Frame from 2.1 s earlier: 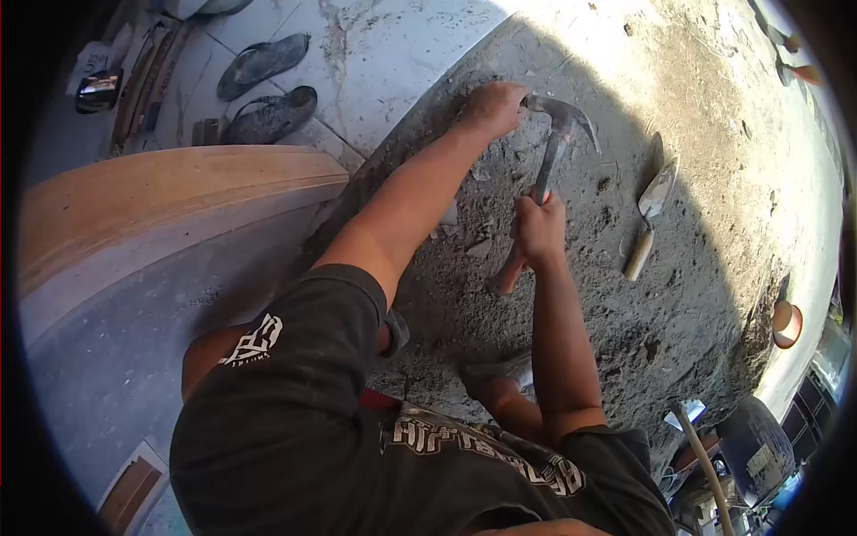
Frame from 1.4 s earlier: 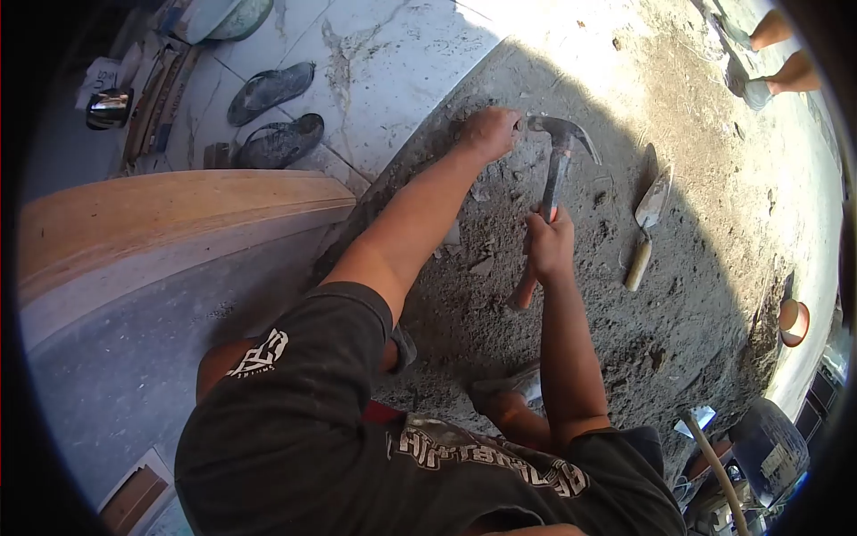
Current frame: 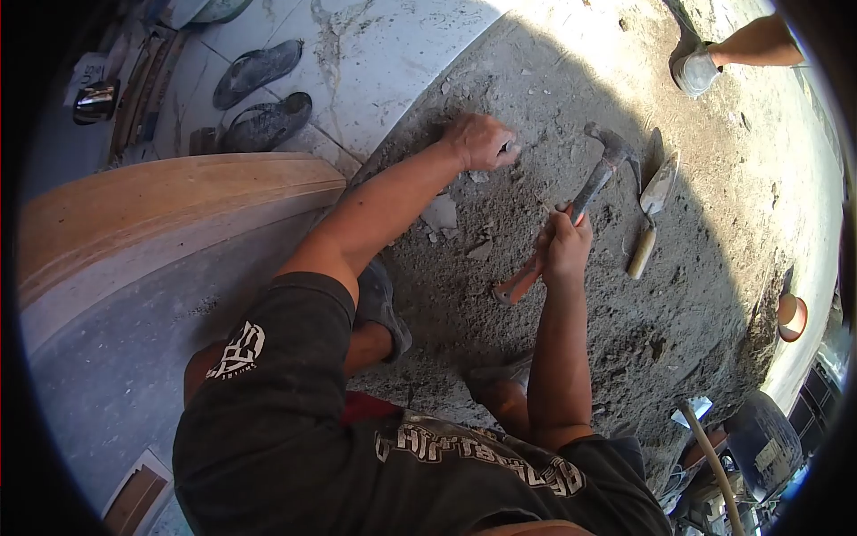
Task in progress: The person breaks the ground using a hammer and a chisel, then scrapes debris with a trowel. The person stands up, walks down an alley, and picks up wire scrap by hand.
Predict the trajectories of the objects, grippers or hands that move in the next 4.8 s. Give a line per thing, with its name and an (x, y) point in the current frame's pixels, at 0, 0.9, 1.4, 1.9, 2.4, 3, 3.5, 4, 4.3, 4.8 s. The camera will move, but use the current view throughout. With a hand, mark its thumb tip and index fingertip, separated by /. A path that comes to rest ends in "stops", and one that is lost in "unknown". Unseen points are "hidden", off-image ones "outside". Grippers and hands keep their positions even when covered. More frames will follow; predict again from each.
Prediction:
claw hammer with orange and black handle: (577, 208) (587, 215) (584, 213) (590, 214) (577, 186) (523, 129) (512, 130) (549, 117) (526, 121) (573, 164)
short metal chisel: (503, 147) (504, 112) (507, 140) (503, 164) (470, 87) (449, 67) (443, 70) (443, 72) (439, 72) (474, 159)
left hand: (515, 149)/(502, 145) (520, 120)/(505, 120) (520, 148)/(508, 141) (510, 164)/(497, 156) (491, 93)/(474, 93) (460, 72)/(459, 58) (458, 82)/(453, 75) (453, 85)/(447, 79) (449, 84)/(444, 78) (474, 163)/(474, 159)
right hand: (556, 211)/(560, 210) (567, 219)/(571, 216) (564, 220)/(568, 218) (568, 216)/(571, 213) (555, 196)/(556, 198) (513, 139)/(529, 145) (507, 144)/(527, 155) (524, 125)/(539, 141) (506, 138)/(525, 149) (563, 163)/(558, 185)

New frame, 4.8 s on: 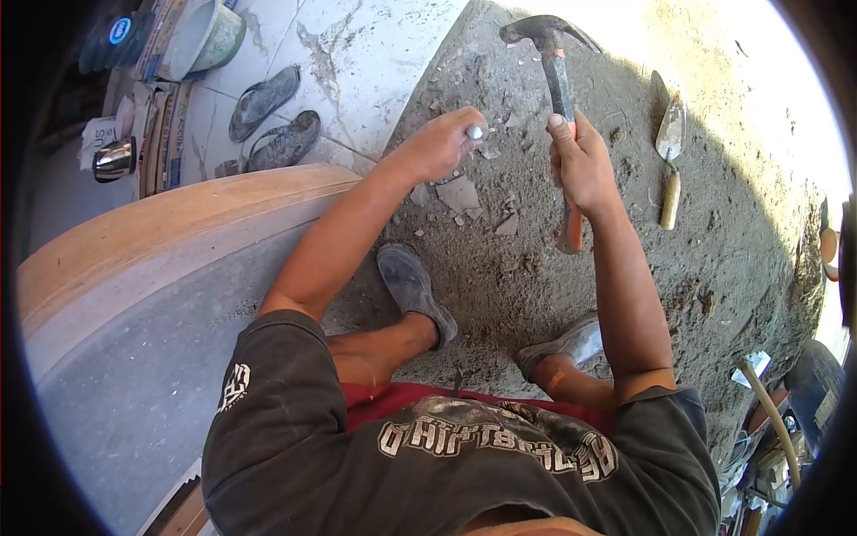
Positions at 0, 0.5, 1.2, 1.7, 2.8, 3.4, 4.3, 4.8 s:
claw hammer with orange and black handle: (564, 114) (572, 73) (508, 67) (508, 70) (506, 80) (552, 47) (508, 79) (558, 48)
short metal chisel: (474, 134) (446, 41) (440, 42) (440, 42) (430, 50) (449, 35) (444, 39) (446, 33)
left hand: (475, 138)/(474, 133) (449, 54)/(450, 53) (445, 52)/(443, 48) (446, 61)/(444, 59) (437, 63)/(434, 60) (449, 46)/(446, 35) (449, 44)/(445, 42) (452, 45)/(448, 43)
right hand: (552, 115)/(556, 138) (568, 78)/(555, 98) (500, 79)/(525, 90) (507, 73)/(526, 89) (490, 95)/(515, 109) (532, 64)/(539, 76) (498, 91)/(525, 96) (520, 50)/(538, 72)

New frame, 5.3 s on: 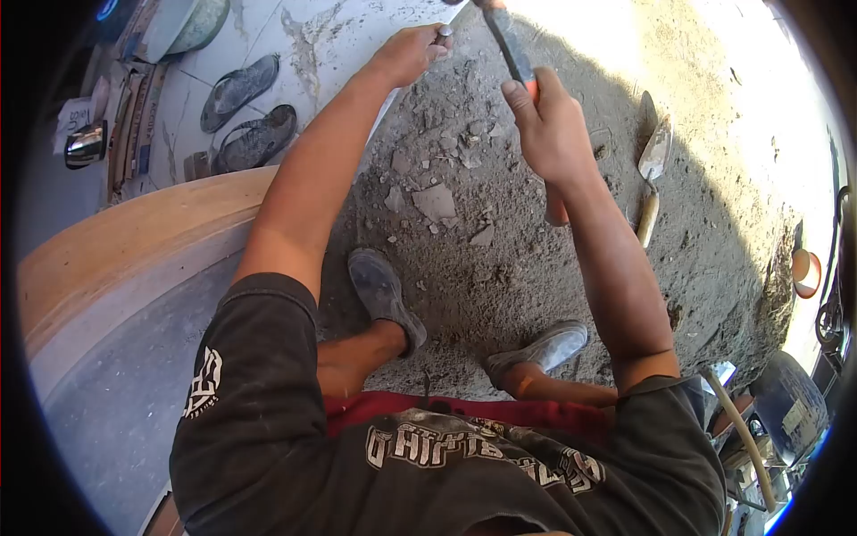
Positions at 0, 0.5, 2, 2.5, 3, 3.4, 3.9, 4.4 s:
claw hammer with orange and black handle: (522, 72) (508, 98) (522, 65) (558, 49) (568, 93) (626, 135) (598, 118) (554, 123)
short metal chisel: (442, 36) (438, 39) (451, 20) (450, 22) (468, 33) (515, 62) (509, 48) (502, 46)
left hand: (447, 33)/(442, 28) (444, 50)/(445, 43) (463, 32)/(464, 24) (458, 31)/(450, 30) (466, 40)/(466, 36) (524, 73)/(535, 62) (514, 54)/(520, 43) (519, 50)/(525, 42)
right hand: (507, 72)/(531, 80) (498, 111)/(521, 115) (516, 76)/(540, 87) (530, 48)/(541, 71) (551, 115)/(554, 136) (623, 134)/(600, 139) (593, 119)/(575, 127) (541, 124)/(537, 142)

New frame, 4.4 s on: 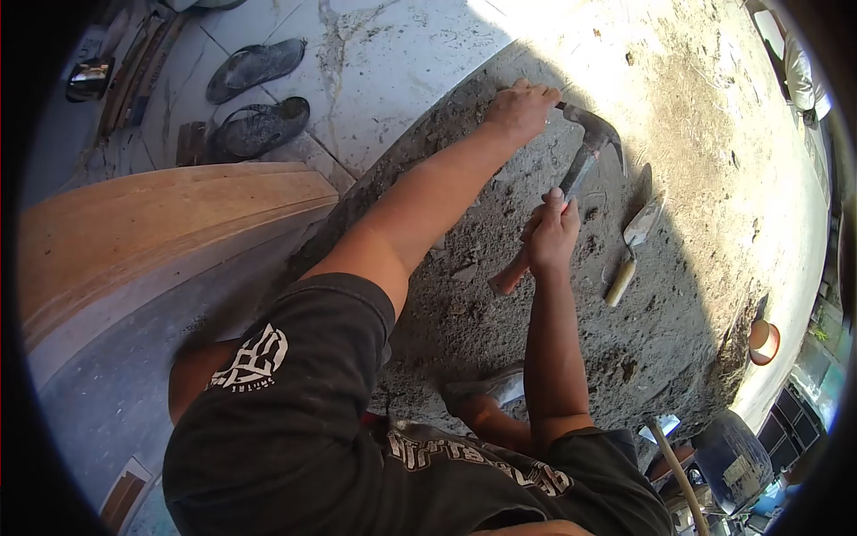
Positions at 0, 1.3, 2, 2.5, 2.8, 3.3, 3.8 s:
claw hammer with orange and black handle: (565, 189) (608, 195) (630, 219) (597, 194) (598, 192) (562, 194) (608, 206)
right hand: (553, 188)/(544, 202) (600, 194)/(585, 200) (604, 191)/(589, 194) (600, 172)/(586, 184) (589, 182)/(576, 196) (553, 193)/(553, 208) (577, 178)/(567, 193)

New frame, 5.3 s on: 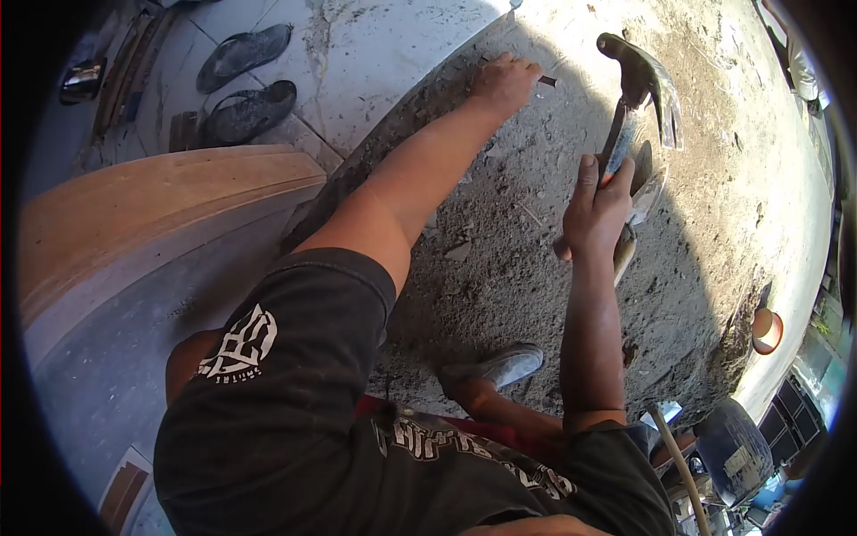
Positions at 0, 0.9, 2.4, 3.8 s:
claw hammer with orange and black handle: (612, 161) (604, 159) (610, 196) (627, 144)
short metal chisel: (520, 71) (530, 83) (537, 94) (494, 16)
left hand: (527, 80)/(532, 73) (532, 102)/(533, 73) (538, 102)/(544, 96) (486, 30)/(480, 20)
right hand: (581, 153)/(593, 166) (581, 154)/(590, 171) (595, 194)/(593, 211) (624, 149)/(608, 158)

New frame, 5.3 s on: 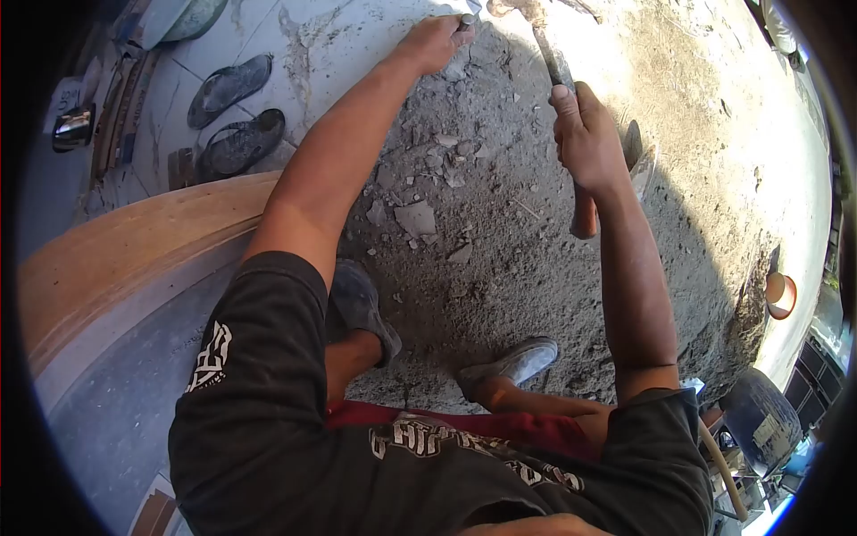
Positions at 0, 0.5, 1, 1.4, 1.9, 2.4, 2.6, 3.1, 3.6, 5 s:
claw hammer with orange and black handle: (564, 83) (609, 137) (611, 140) (611, 47) (552, 39) (573, 69) (617, 103) (618, 39) (571, 15) (604, 62)
short metal chisel: (461, 25) (470, 33) (463, 18) (472, 16) (483, 12) (489, 18) (524, 61) (453, 45) (461, 30) (463, 33)
left hand: (472, 45)/(464, 41) (480, 36)/(477, 30) (462, 32)/(454, 25) (486, 20)/(485, 13) (478, 23)/(481, 16) (497, 28)/(484, 28) (532, 71)/(523, 66) (458, 29)/(450, 26) (475, 31)/(475, 36) (477, 45)/(481, 37)
right hand: (558, 87)/(562, 110) (612, 140)/(589, 154) (614, 143)/(588, 156) (610, 29)/(593, 51) (542, 44)/(558, 56) (574, 69)/(567, 93) (619, 106)/(597, 122) (615, 49)/(586, 65) (544, 27)/(546, 45) (600, 85)/(570, 93)

